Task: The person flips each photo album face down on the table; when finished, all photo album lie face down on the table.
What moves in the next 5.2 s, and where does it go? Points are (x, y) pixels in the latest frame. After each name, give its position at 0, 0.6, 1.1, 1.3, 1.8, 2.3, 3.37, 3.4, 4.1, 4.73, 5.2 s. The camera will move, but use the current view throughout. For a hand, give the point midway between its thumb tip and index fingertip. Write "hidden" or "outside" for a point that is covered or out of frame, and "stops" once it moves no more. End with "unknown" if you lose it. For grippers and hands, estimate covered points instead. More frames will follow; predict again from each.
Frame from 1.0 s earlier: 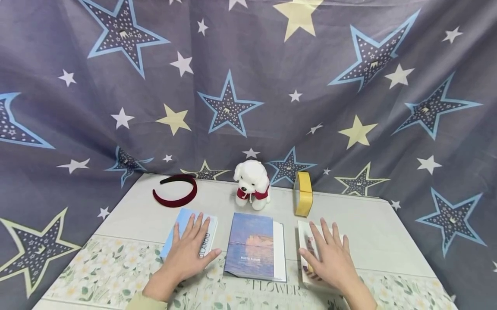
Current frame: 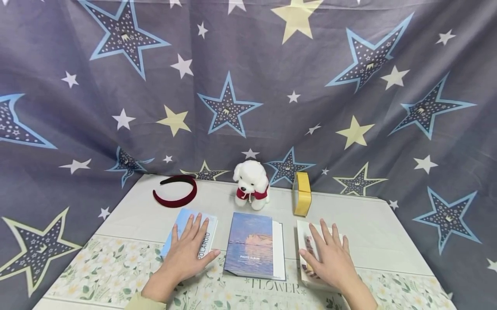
right hand: (300, 235) (303, 237) (309, 241) (313, 242) (324, 252) (328, 256) (342, 247) (342, 247) (346, 247) (354, 247) (356, 245)

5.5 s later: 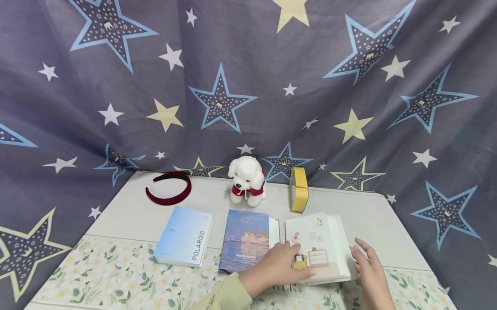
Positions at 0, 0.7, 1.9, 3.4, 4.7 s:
white illustrated photo album: (312, 247) (311, 246) (304, 237) (311, 240) (316, 247)
left hand: (302, 257) (307, 249) (308, 239) (291, 235) (295, 253)

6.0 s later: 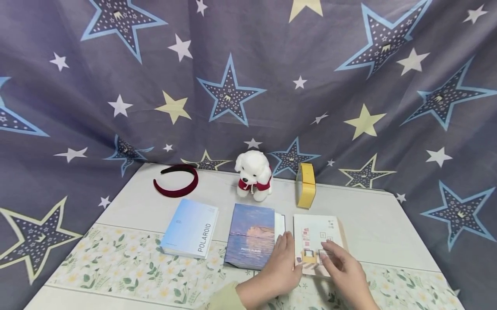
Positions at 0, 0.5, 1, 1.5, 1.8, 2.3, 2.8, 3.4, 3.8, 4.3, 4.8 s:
purple seascape photo album: (252, 236) (252, 236) (252, 236) (252, 236) (251, 236) (249, 234) (248, 233) (247, 232) (247, 231) (248, 229) (251, 225)
left hand: (290, 247) (262, 237) (257, 240) (253, 241) (251, 240) (249, 237) (246, 235) (246, 232) (251, 230) (258, 229) (257, 229)
right hand: (314, 246) (293, 245) (277, 247) (269, 248) (266, 246) (270, 235) (273, 234) (290, 229) (282, 229) (266, 229) (258, 233)

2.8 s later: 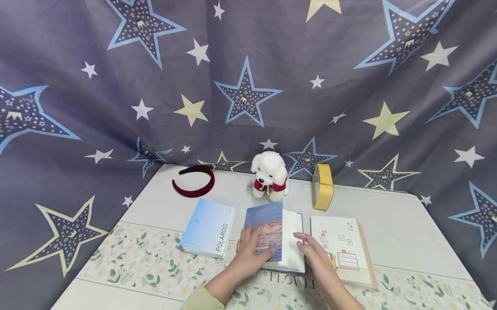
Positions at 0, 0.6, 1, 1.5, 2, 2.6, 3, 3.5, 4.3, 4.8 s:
purple seascape photo album: (264, 233) (263, 232) (264, 231) (264, 229) (267, 226) (271, 226) (273, 227) stops
left hand: (262, 236) (262, 232) (267, 230) (275, 230) (274, 229) (268, 222) (263, 222) (255, 226) (252, 227) (251, 228)
right hand: (290, 235) (307, 231) (299, 231) (283, 230) (275, 233) (274, 230) (275, 232) (282, 236) (289, 234) (289, 236)

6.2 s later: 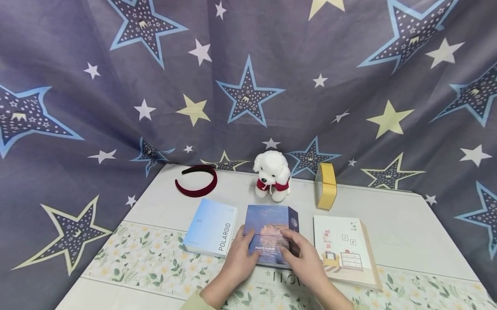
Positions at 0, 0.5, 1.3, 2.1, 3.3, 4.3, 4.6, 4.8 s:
left hand: (251, 239) (225, 222) (198, 220) (201, 224) (198, 223) (207, 223) stops
right hand: (274, 237) (256, 239) (232, 240) (223, 239) (225, 233) (236, 227) (235, 225) (232, 224)

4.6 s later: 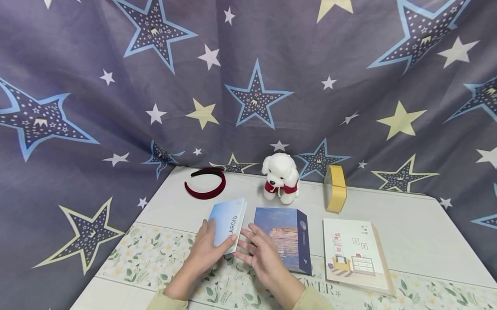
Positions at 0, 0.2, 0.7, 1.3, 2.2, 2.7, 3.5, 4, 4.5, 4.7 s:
left hand: (218, 225) (218, 226) (223, 222) (220, 222) (204, 217) (197, 215) (197, 220) (199, 223) stops
right hand: (244, 227) (241, 226) (228, 231) (224, 236) (226, 238) (232, 237) stops

